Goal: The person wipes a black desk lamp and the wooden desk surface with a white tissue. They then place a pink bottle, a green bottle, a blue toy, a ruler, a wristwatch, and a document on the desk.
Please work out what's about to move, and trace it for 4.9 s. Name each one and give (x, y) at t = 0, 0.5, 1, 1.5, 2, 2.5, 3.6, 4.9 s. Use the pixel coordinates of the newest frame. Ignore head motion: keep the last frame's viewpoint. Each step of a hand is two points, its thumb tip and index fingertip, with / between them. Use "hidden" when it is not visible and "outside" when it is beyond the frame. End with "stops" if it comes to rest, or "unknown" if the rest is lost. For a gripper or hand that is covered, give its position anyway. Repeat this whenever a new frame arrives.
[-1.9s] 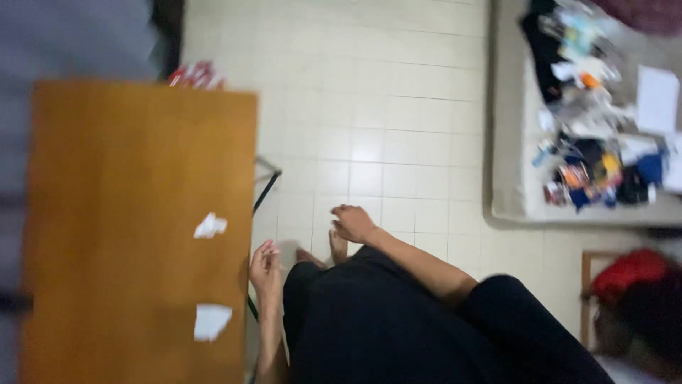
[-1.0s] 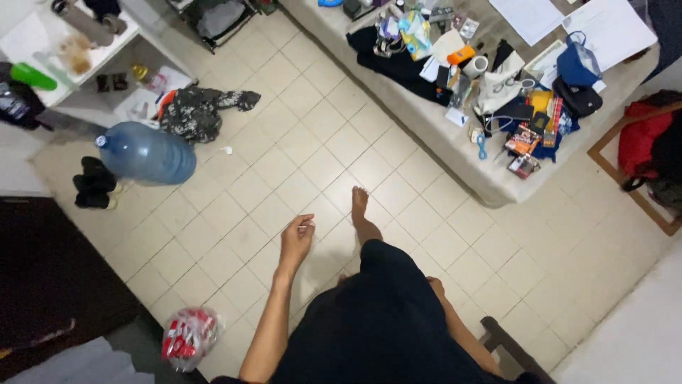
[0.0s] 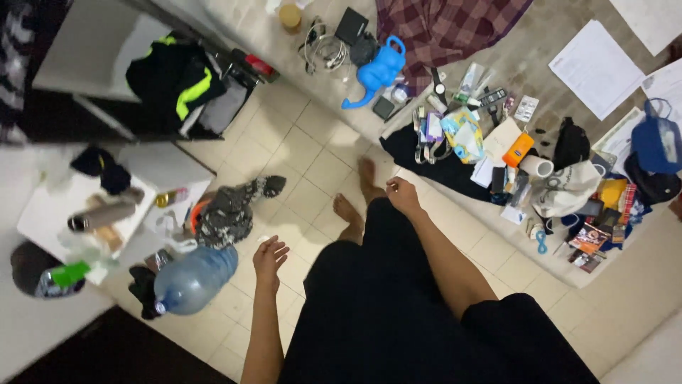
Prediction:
blue elephant watering can: (382, 70) (382, 70) (386, 74) (387, 72) (377, 182) (419, 355) outside outside
left hand: (276, 242)/(278, 237) (303, 203)/(305, 206) (302, 178)/(304, 186) (289, 169)/(290, 172) (371, 195)/(367, 157) outside/(433, 330) outside outside
right hand: (387, 185)/(386, 183) (371, 73)/(385, 78) (369, 67)/(404, 80) (377, 57)/(403, 77) (372, 180)/(389, 180) outside/(424, 362) outside outside

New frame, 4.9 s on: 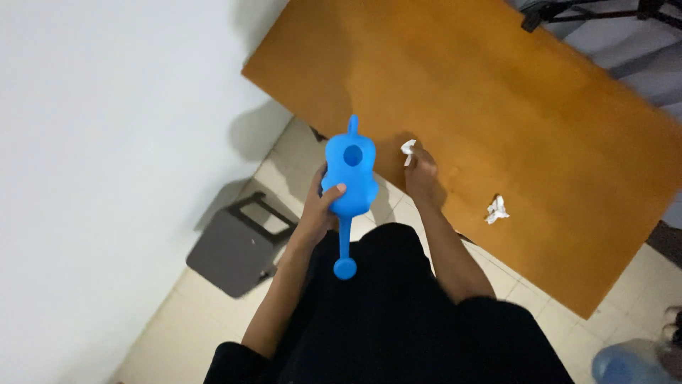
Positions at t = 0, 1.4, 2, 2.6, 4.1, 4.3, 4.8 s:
blue elephant watering can: (350, 174) (467, 171) (427, 124) (424, 82) (488, 162) (480, 141) (470, 110)
larger white tissue: (409, 150) (495, 130) (474, 106) (435, 103) (584, 185) (590, 195) (560, 184)
left hand: (348, 185)/(326, 162) (472, 194)/(459, 135) (436, 108)/(422, 114) (433, 65)/(406, 59) (477, 130)/(472, 141) (465, 116)/(454, 127) (449, 82)/(452, 103)
right hand: (414, 157)/(409, 148) (503, 128)/(493, 126) (471, 116)/(473, 96) (411, 128)/(406, 107) (596, 190)/(599, 190) (574, 177)/(609, 182) (463, 129)/(478, 101)

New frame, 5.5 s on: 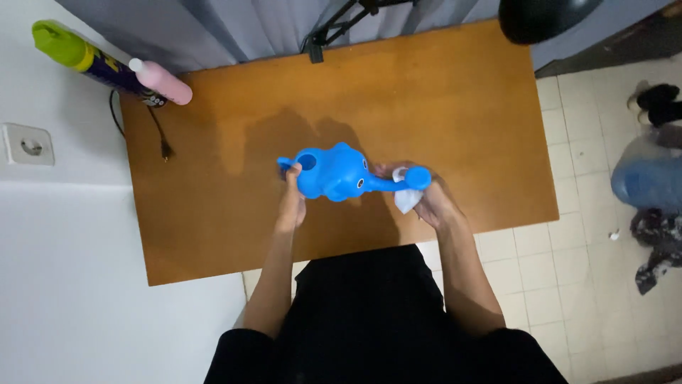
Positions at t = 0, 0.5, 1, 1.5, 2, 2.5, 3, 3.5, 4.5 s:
blue elephant watering can: (332, 173) (381, 105) (378, 69) (372, 69) stops
larger white tissue: (406, 195) (413, 160) (395, 128) (437, 73) outside (434, 71) (342, 162) (306, 188) (367, 158)
black desk lamp: (546, 17) (546, 17) (546, 17) (546, 17) outside (496, 82) (396, 152) (292, 173) (169, 165)
left hand: (302, 161)/(296, 157) (367, 84)/(345, 83) (386, 77)/(358, 73) (370, 68)/(348, 56) (429, 22)/outside (419, 57)/(423, 27) (311, 160)/(326, 134) (234, 185)/(240, 151) (297, 177)/(298, 171)
right hand: (403, 167)/(384, 161) (413, 153)/(406, 153) (392, 126)/(391, 128) (427, 73)/(425, 70) outside (422, 58)/(423, 57) (357, 130)/(353, 127) (317, 140)/(306, 138) (360, 146)/(361, 141)

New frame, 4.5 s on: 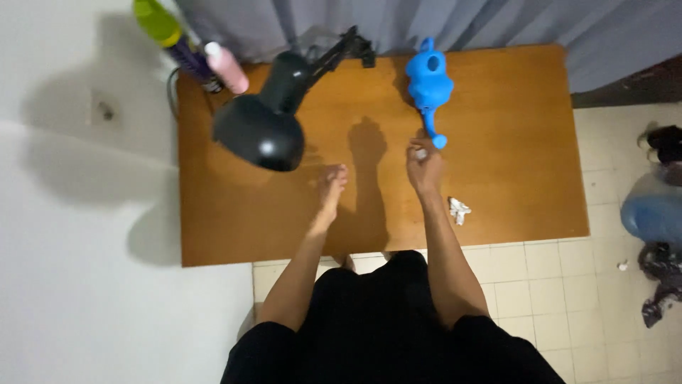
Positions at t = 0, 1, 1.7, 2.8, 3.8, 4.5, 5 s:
blue elephant watering can: (428, 81) (410, 70) (415, 81) stops
larger white tissue: (420, 154) (429, 97) (433, 111) (435, 195) stops
left hand: (341, 170)/(340, 166) (410, 72)/(390, 79) (391, 82)/(374, 89) (484, 271)/(484, 266) outside outside outside
right hand: (409, 145)/(410, 140) (427, 74)/(422, 86) (437, 98)/(434, 100) (511, 322)/(509, 314) outside outside outside

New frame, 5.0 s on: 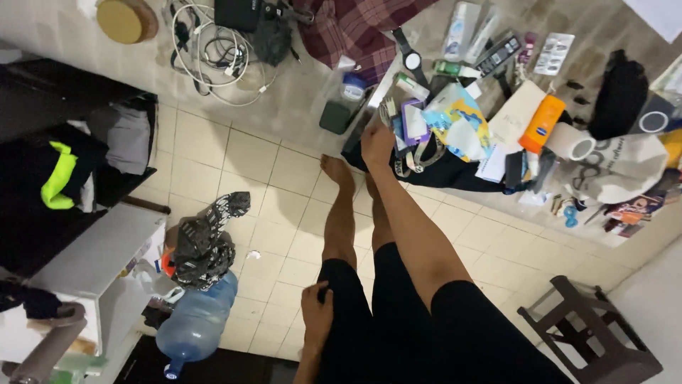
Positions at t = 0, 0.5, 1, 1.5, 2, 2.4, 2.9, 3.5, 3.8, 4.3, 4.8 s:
steel ruler: (368, 113) (362, 123) (406, 268) outside outside outside outside outside outside outside outside
left hand: (328, 290)/(328, 282) (328, 293)/(329, 284) (351, 318)/(349, 302) outside outside outside outside outside outside outside outside
right hand: (372, 130)/(372, 139) (363, 124)/(363, 133) (393, 286)/(392, 286) outside outside outside outside outside outside outside outside

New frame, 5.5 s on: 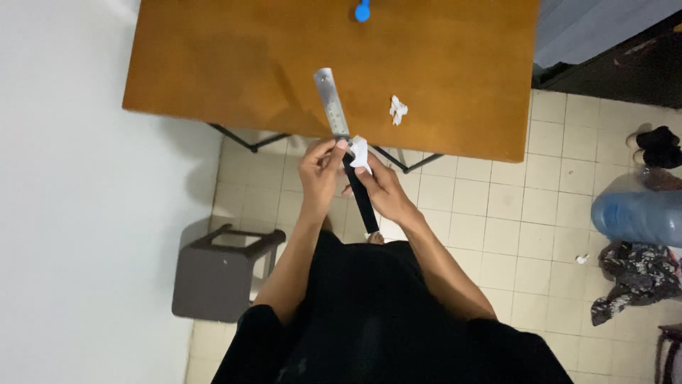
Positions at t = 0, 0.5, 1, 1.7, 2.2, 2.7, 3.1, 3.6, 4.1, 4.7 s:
larger white tissue: (359, 154) (314, 154) (317, 123) (339, 97) stops
steel ruler: (346, 151) (283, 49) (315, 28) outside outside outside outside outside stops
left hand: (345, 143)/(342, 139) (294, 58)/(298, 59) (320, 35)/(322, 38) outside outside outside outside outside outside (350, 150)/(357, 146)
right hand: (360, 164)/(347, 160) (307, 147)/(307, 152) (323, 106)/(320, 112) outside outside outside outside outside outside (373, 183)/(372, 179)

